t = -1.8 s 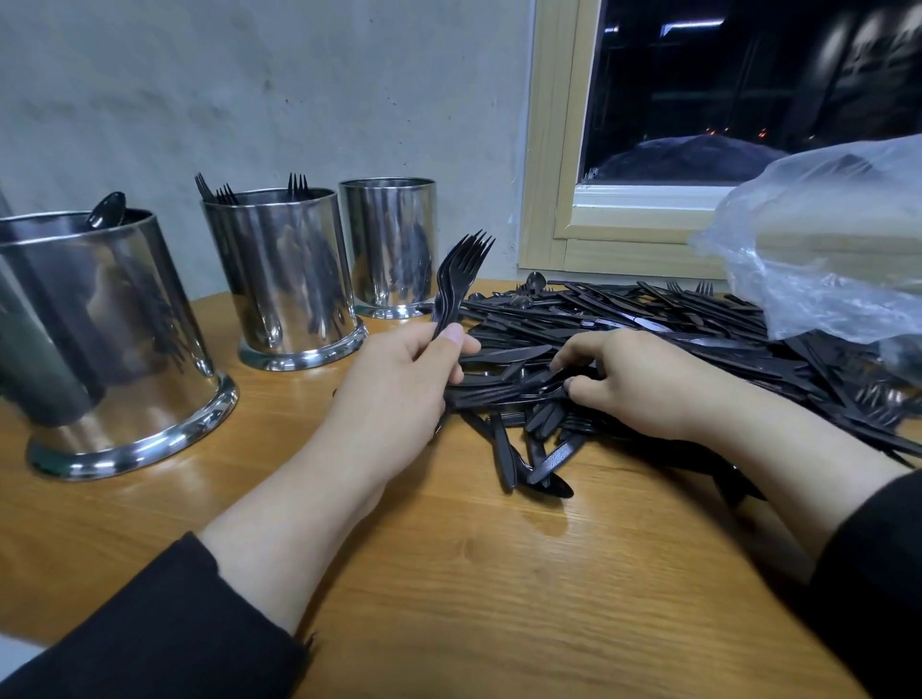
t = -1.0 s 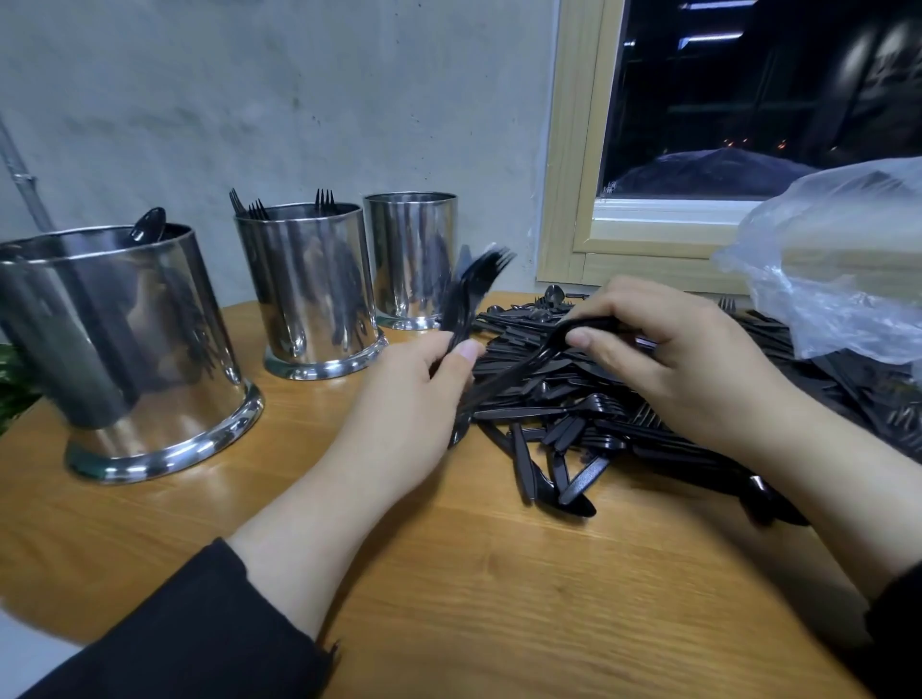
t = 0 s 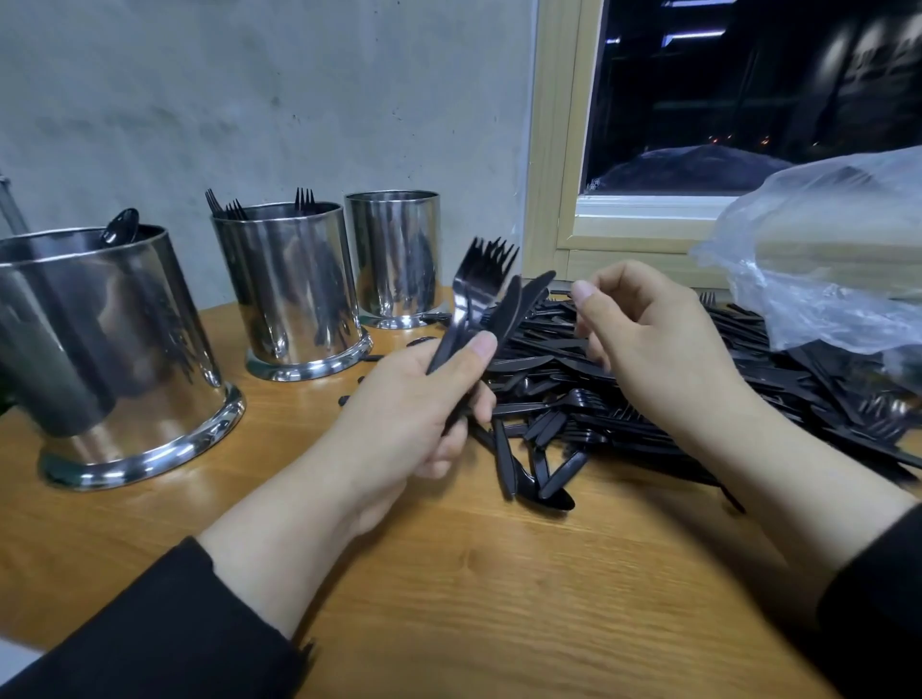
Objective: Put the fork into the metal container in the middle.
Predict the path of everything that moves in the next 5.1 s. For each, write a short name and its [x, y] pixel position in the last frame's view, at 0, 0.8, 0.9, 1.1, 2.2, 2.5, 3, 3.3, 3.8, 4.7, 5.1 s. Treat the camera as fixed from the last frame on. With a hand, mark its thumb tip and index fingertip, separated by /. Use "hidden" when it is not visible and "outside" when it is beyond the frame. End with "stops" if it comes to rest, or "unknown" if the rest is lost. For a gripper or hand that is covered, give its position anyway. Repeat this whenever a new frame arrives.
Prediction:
bunch of black plastic forks: [473, 298] [447, 300] [449, 301] [448, 298] [485, 312] [462, 290] [441, 286] [419, 269] [446, 276] [486, 321] [342, 268]
bunch of black plastic knives: [504, 320] [492, 325] [494, 323] [491, 318] [532, 326] [509, 309] [486, 301] [465, 268] [480, 287] [532, 370] [421, 312]
left hand: [491, 336]/[482, 384] [467, 333]/[462, 383] [467, 332]/[462, 382] [467, 333]/[466, 378] [510, 377]/[492, 395] [495, 357]/[481, 372] [463, 356]/[460, 357] [447, 333]/[448, 341] [457, 346]/[460, 361] [511, 395]/[494, 390] [382, 301]/[401, 333]
right hand: [578, 281]/[579, 314] [597, 382]/[595, 366] [600, 381]/[596, 369] [610, 359]/[607, 361] [600, 260]/[603, 299] [611, 368]/[608, 355] [626, 364]/[610, 367] [616, 297]/[608, 301] [575, 289]/[551, 298] [549, 294]/[546, 342] [423, 214]/[450, 274]

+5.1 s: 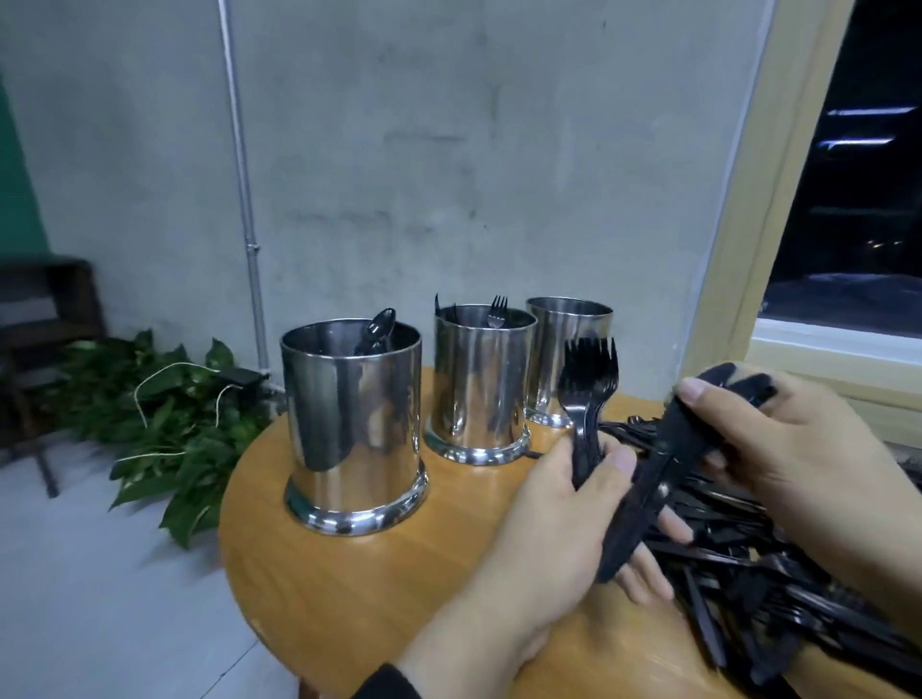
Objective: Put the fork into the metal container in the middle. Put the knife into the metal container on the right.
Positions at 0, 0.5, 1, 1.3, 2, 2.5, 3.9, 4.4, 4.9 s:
bunch of black plastic forks: [586, 404] [499, 356] [506, 247] [509, 271] [520, 289] [555, 221] hidden hidden hidden
bunch of black plastic knives: [663, 461] [581, 399] [639, 232] [591, 278] hidden hidden hidden hidden hidden
left hand: [627, 444]/[631, 472] [526, 374]/[556, 409] [527, 272]/[533, 293] [527, 294]/[532, 310] [534, 305]/[538, 334] [500, 285]/[508, 291] [697, 564]/[695, 519] [676, 477]/[677, 479] [732, 523]/[733, 512]
right hand: [684, 379]/[692, 430] [596, 324]/[602, 362] [659, 177]/[658, 209] [591, 247]/[601, 268] [516, 258]/[511, 269] [563, 175]/[562, 185] [730, 572]/[705, 533] [737, 564]/[712, 538] [755, 538]/[744, 527]

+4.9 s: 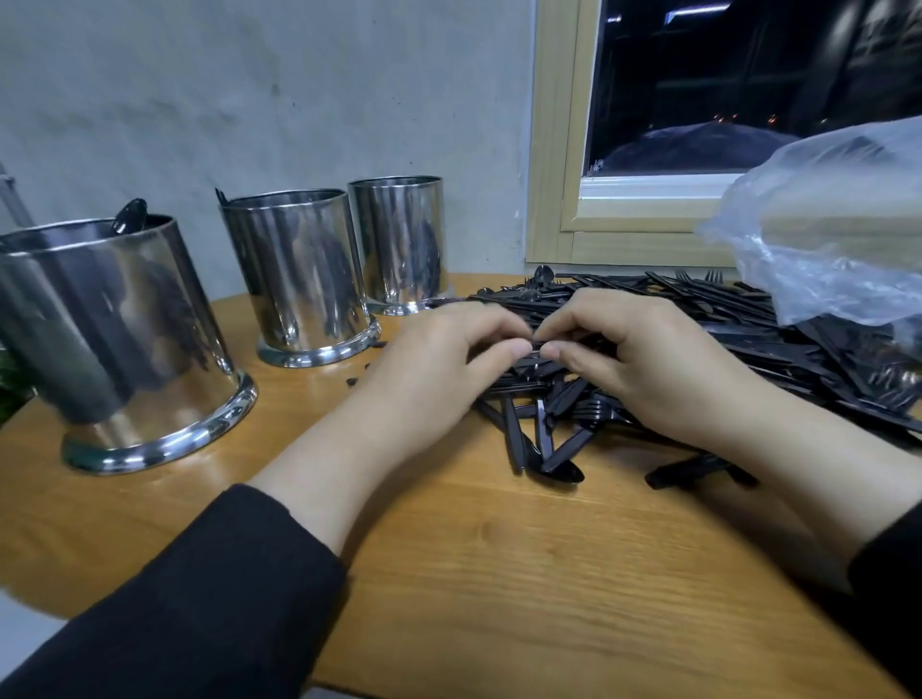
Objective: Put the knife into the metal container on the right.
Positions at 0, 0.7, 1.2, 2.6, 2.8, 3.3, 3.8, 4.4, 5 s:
bunch of black plastic forks: hidden [492, 308] [486, 299] [744, 324] [741, 329] [731, 321] [741, 306] [569, 271] [570, 291]
black plastic fork: hidden hidden hidden hidden hidden [898, 435] outside hidden hidden
left hand: [524, 344]/[530, 335] [468, 328]/[489, 349] [473, 318]/[492, 339] [698, 338]/[716, 400] [694, 345]/[715, 410] [697, 350]/[720, 395] [701, 352]/[733, 395] [568, 310]/[576, 351] [569, 316]/[563, 363]
right hand: [543, 352]/[536, 345] [595, 402]/[618, 398] [595, 366]/[602, 375] [895, 451]/[909, 443] [863, 459]/[861, 415] outside outside [670, 292]/[682, 315] [623, 388]/[608, 362]

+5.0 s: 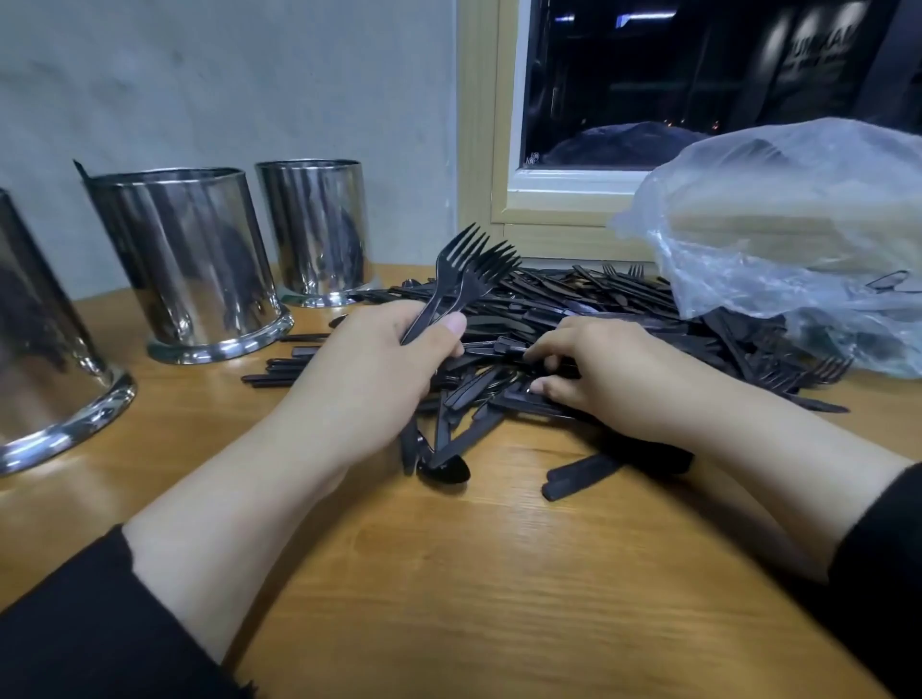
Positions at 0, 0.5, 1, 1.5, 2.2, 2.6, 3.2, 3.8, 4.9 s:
bunch of black plastic forks: [458, 281] [441, 273] [479, 295] [388, 263] [408, 264] [391, 257] [443, 297] [275, 291] [397, 318]
black plastic fork: hidden [517, 361] [502, 326] hidden hidden hidden hidden hidden hidden
bunch of black plastic spoons: hidden hidden hidden hidden [530, 405] [525, 344] [489, 300] [331, 309] [445, 305]
black plastic spoon: [428, 457] [428, 457] [428, 457] [428, 457] [428, 457] [428, 457] [428, 457] [425, 456] [482, 331]
left hand: [456, 307]/[455, 357] [432, 300]/[441, 343] [476, 336]/[452, 395] [421, 296]/[396, 337] [422, 300]/[407, 348] [410, 296]/[428, 344] [449, 356]/[466, 385] [293, 348]/[327, 362] [403, 369]/[393, 420]
right hand: [526, 382]/[516, 355] [561, 319]/[559, 323] [548, 293]/[550, 286] [533, 379]/[543, 371] [525, 402]/[531, 382] [567, 298]/[558, 299] [523, 298]/[510, 292] [442, 493]/[450, 486] [525, 289]/[527, 307]

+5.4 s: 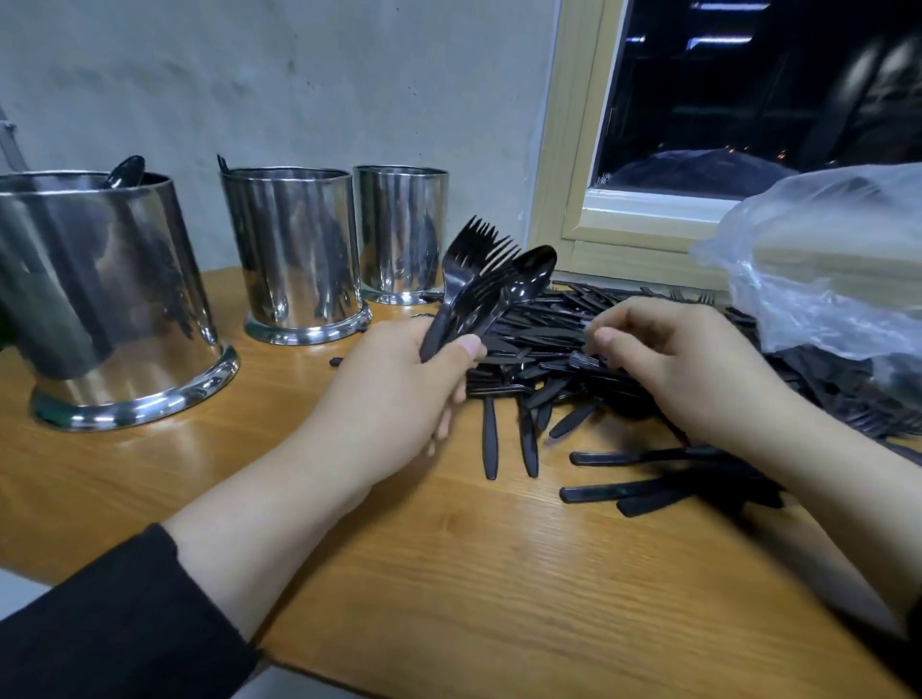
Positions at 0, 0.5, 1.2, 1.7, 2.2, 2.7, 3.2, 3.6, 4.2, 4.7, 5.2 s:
bunch of black plastic forks: [464, 281] [482, 294] [470, 286] [443, 278] [460, 301] [474, 311] [486, 297] [511, 304] [525, 316] [522, 313] [351, 230]
bunch of black plastic spoons: [514, 288] [528, 301] [519, 287] [490, 277] [509, 294] [519, 294] [543, 290] [568, 312] [575, 349] [565, 351] [548, 326]
pair of black plastic spoons: hidden [572, 404] [548, 409] [570, 393] [546, 326] [543, 326] [561, 308] hidden hidden hidden hidden
left hand: [470, 332]/[471, 375] [483, 336]/[487, 377] [478, 330]/[480, 372] [456, 329]/[473, 347] [491, 340]/[509, 361] [513, 343]/[542, 356] [521, 341]/[537, 361] [534, 356]/[529, 396] [539, 370]/[542, 418] [535, 356]/[567, 394] [401, 275]/[423, 324]
right hand: [597, 329]/[586, 341] [591, 387]/[567, 394] [548, 413]/[541, 400] [559, 387]/[535, 386] [575, 363]/[524, 312] [541, 347]/[523, 300] [552, 325]/[572, 249] [618, 286]/[583, 254] [613, 285]/[596, 254] [591, 300]/[572, 312] [603, 257]/[584, 255]

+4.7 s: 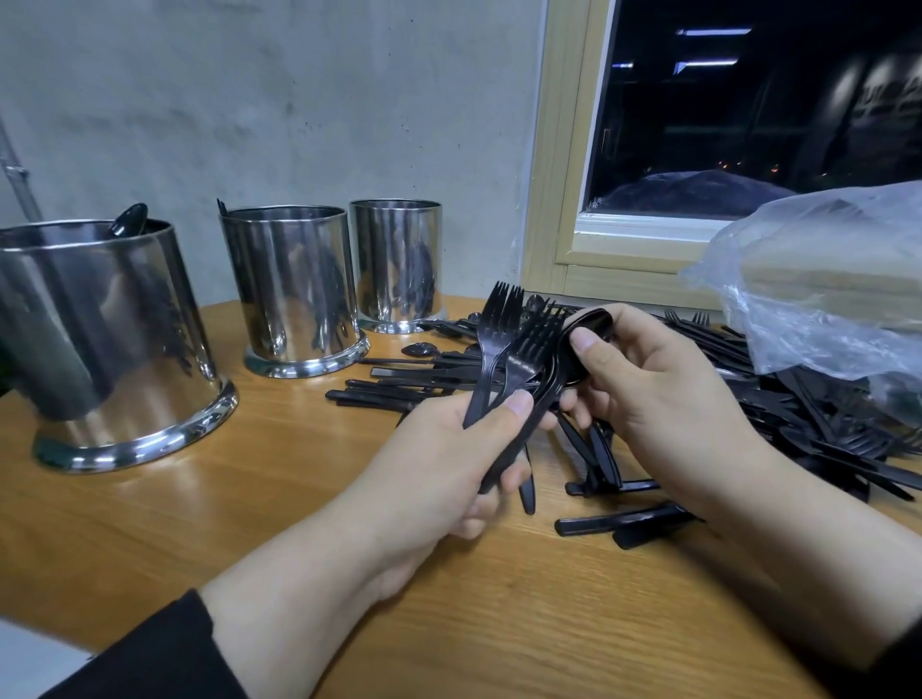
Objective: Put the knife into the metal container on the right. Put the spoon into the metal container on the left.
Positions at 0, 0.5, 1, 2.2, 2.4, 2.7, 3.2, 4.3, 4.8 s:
bunch of black plastic forks: [507, 349] [346, 279] outside [136, 202] [206, 224] [235, 217] [282, 166] [322, 210] [322, 210]
bunch of black plastic spoons: [555, 382] [535, 360] [129, 77] [36, 224] stops
left hand: [522, 390]/[556, 426] [389, 316]/[412, 362] [10, 201]/outside [134, 215]/[208, 267] [198, 228]/[255, 296] [239, 229]/[243, 305] [247, 230]/[261, 225] [455, 444]/[459, 389] [466, 420]/[477, 392]
right hand: [577, 332]/[560, 344] [583, 294]/[567, 290] outside [161, 166]/[165, 165] [219, 189]/[217, 188] [251, 193]/[257, 204] [293, 126]/[300, 131] [517, 411]/[504, 397] [509, 441]/[502, 402]

